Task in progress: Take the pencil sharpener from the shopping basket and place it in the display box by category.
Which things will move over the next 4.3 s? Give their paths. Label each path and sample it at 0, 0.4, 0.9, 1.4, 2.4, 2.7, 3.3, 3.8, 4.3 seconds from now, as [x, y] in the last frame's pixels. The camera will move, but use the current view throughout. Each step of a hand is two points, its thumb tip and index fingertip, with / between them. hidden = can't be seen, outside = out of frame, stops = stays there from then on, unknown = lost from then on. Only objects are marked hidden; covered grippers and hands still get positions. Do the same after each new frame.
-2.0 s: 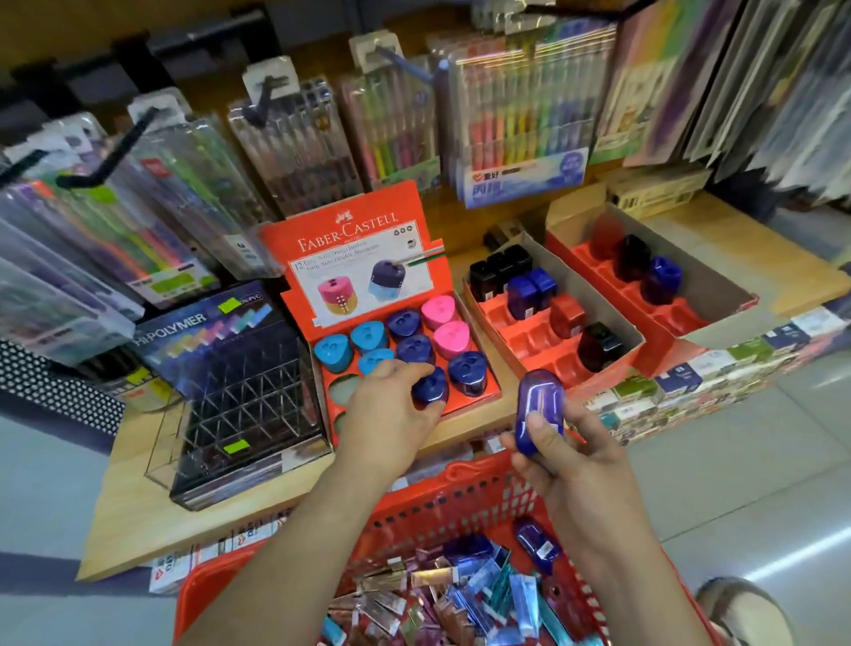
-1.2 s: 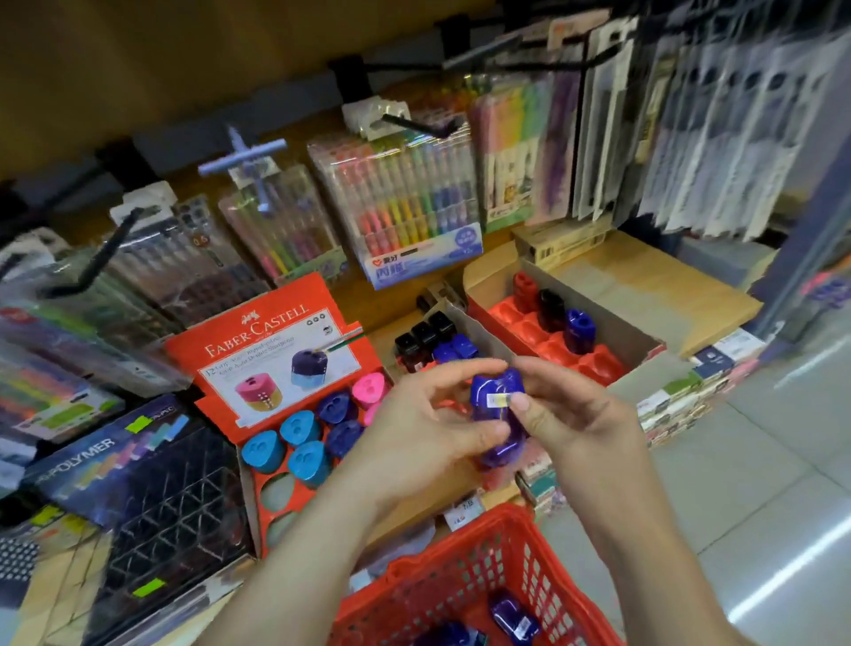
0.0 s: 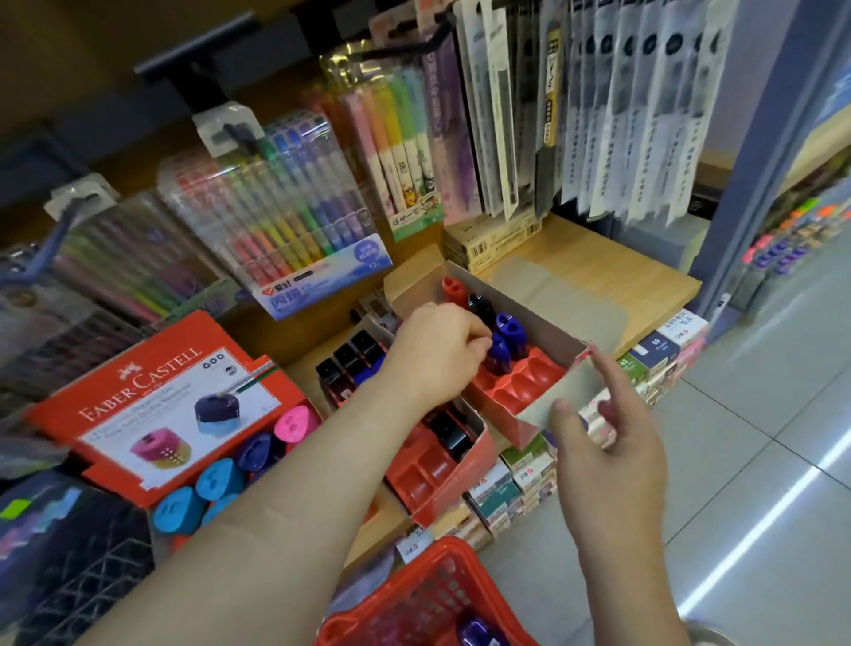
blue oval pencil sharpener: outside outside outside outside outside outside outside [322, 461] [450, 338]
large translucent blue pencil sharpener: [479, 631] [479, 631] outside [483, 640] outside outside outside [388, 488] [605, 404]
red rectangular pencil sharpener: hidden hidden hidden hidden outside outside outside [385, 566] [584, 467]
left hand: [489, 335]/[494, 329] [343, 583]/[380, 585] outside outside outside outside outside/[176, 640] [321, 454]/[318, 442] [465, 351]/[455, 318]
right hand: [565, 393]/[594, 343] [436, 502]/[414, 492] outside outside/[454, 640] outside outside outside [334, 513]/[336, 464] [586, 380]/[606, 363]

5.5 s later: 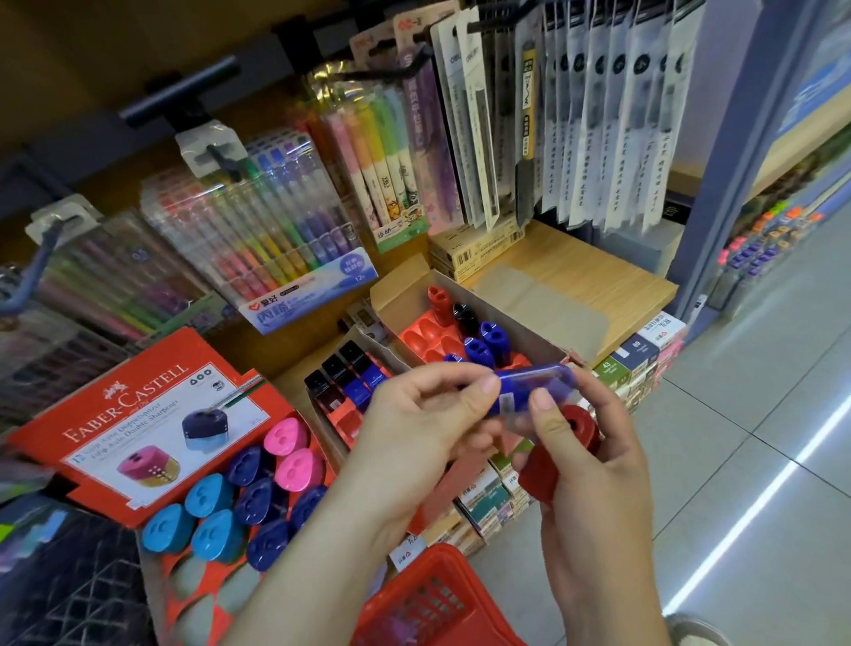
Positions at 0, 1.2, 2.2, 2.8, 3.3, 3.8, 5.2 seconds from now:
large translucent blue pencil sharpener: [532, 390] [523, 367] stops
red rectangular pencil sharpener: [557, 456] [554, 437] [373, 431] [380, 433] stops
left hand: [495, 385]/[500, 376] [506, 374]/[537, 392] [388, 436]/[366, 400] [358, 457]/[347, 404] outside outside outside
right hand: [531, 395]/[558, 359] [597, 429]/[604, 402] [463, 459]/[460, 427] [475, 465]/[460, 420] outside outside outside

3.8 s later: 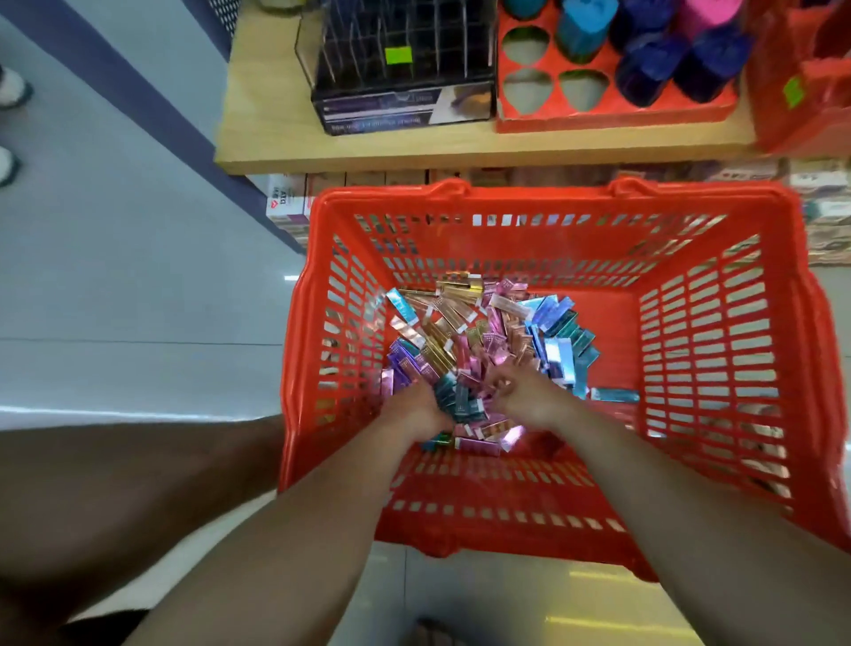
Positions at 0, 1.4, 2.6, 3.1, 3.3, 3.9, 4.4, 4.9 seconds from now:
red rectangular pencil sharpener: hidden [640, 300] [700, 84] [714, 45] [730, 33] outside outside [844, 11]
light blue triangular pencil sharpener: hidden [554, 224] [533, 28] stops
left hand: [459, 423]/[434, 405] [568, 265]/[583, 183] [548, 26]/outside outside/[658, 52] [709, 18]/[685, 34] outside outside outside
right hand: [496, 405]/[486, 387] [585, 238]/[563, 217] [669, 102]/[676, 77] [679, 91]/[684, 52] [752, 45]/[718, 25] outside outside outside

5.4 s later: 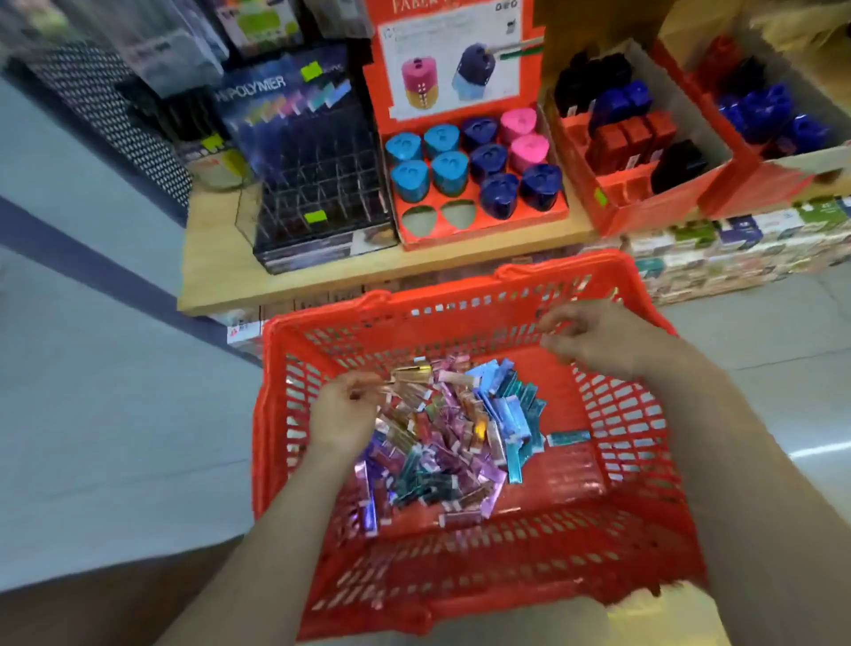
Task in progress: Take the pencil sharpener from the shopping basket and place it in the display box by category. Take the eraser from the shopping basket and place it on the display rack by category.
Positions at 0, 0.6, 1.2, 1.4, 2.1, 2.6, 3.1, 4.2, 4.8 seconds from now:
handful of metallic-wrapped erasers: hidden hidden [453, 431] [464, 421] [464, 420] [456, 417] [463, 409] [373, 326] [408, 310]
left hand: [375, 397]/[387, 385] [418, 470]/[378, 419] [461, 444]/[434, 420] [449, 400]/[436, 413] [428, 401]/[420, 383] [419, 379]/[418, 366] [410, 341]/[416, 323] [253, 200]/[276, 219] [270, 243]/[291, 230]
right hand: [544, 344]/[539, 337] [449, 432]/[474, 368] [467, 434]/[478, 394] [474, 398]/[468, 398] [478, 386]/[480, 390] [468, 380]/[456, 373] [472, 373]/[481, 374] [325, 234]/[329, 227] [377, 247]/[376, 227]

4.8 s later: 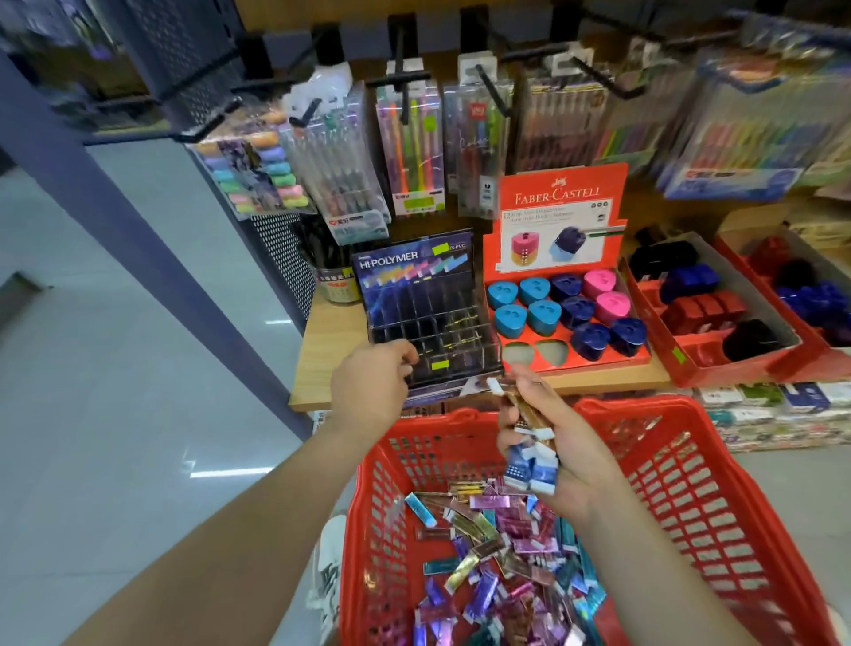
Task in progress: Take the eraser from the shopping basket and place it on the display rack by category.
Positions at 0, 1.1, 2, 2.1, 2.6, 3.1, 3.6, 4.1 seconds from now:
handful of metallic-wrapped erasers: [529, 442] [470, 406] [481, 404] [479, 404] [484, 408] [492, 410] [501, 407] [509, 403]
rose-gold stick eraser: hidden [424, 347] [371, 315] [373, 321] hidden hidden hidden hidden
gold stick eraser: hidden [462, 376] [451, 361] [449, 361] [455, 352] [402, 304] [407, 311] hidden
pink stick eraser: hidden hidden [478, 356] [476, 356] [489, 369] [485, 371] [500, 356] [514, 354]
left hand: [396, 361]/[413, 351] [401, 351]/[407, 340] [365, 297]/[368, 288] [369, 305]/[374, 299] [453, 347]/[447, 353] [399, 298]/[391, 294] [404, 292]/[407, 292] [441, 293]/[445, 313]
right hand: [510, 385]/[501, 364] [442, 361]/[438, 338] [452, 373]/[443, 346] [449, 372]/[438, 353] [456, 361]/[465, 357] [465, 345]/[453, 352] [480, 369]/[463, 355] [474, 366]/[476, 353]

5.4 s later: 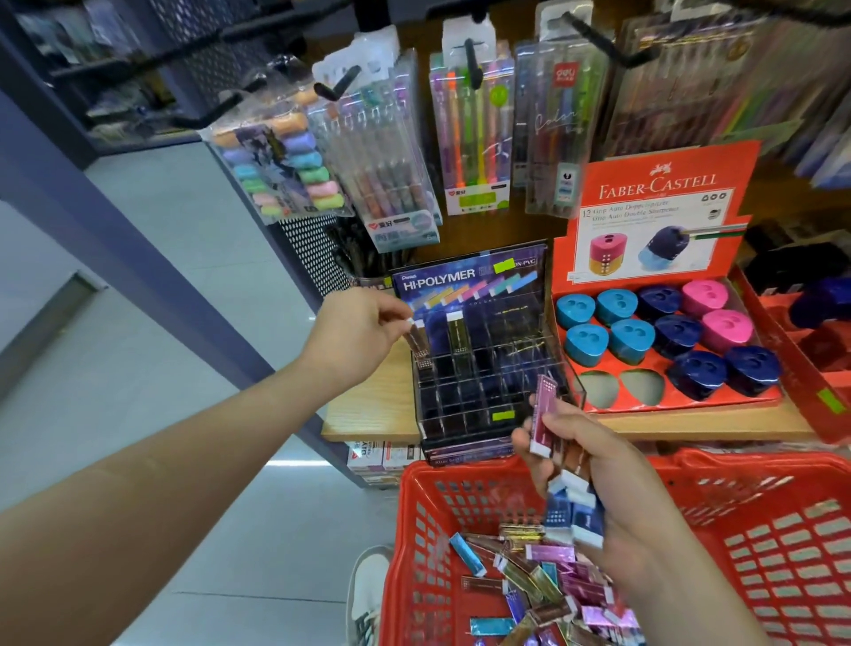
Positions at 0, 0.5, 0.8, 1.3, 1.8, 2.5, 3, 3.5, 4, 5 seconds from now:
handful of metallic-wrapped erasers: [572, 486] [575, 497] [581, 487] [587, 465] [601, 479] [621, 477] [635, 471] [637, 464] [584, 468] [581, 479]
rose-gold stick eraser: [415, 341] [421, 345] [426, 349] [436, 355] [436, 355] [436, 355] [436, 355] [436, 355] hidden hidden
pink stick eraser: [543, 414] [535, 406] [551, 394] [446, 313] [476, 308] [498, 322] stops
rose-gold stick eraser: hidden hidden hidden hidden hidden [588, 423] [592, 416] [580, 390] [470, 362] [419, 344]
left hand: [408, 315]/[411, 309] [474, 319]/[468, 331] [521, 405]/[519, 387] [430, 296]/[436, 289] [461, 289]/[465, 285] [495, 298]/[493, 302] [596, 361]/[588, 388] [580, 417]/[569, 419] [454, 351]/[456, 346] [411, 325]/[410, 312]
right hand: [533, 420]/[528, 414] [527, 417]/[522, 410] [537, 401]/[532, 396] [561, 401]/[542, 376] [567, 413]/[540, 383] [586, 409]/[559, 396] [588, 387]/[591, 386] [582, 380]/[576, 392] [553, 384]/[531, 388] [553, 390]/[536, 407]

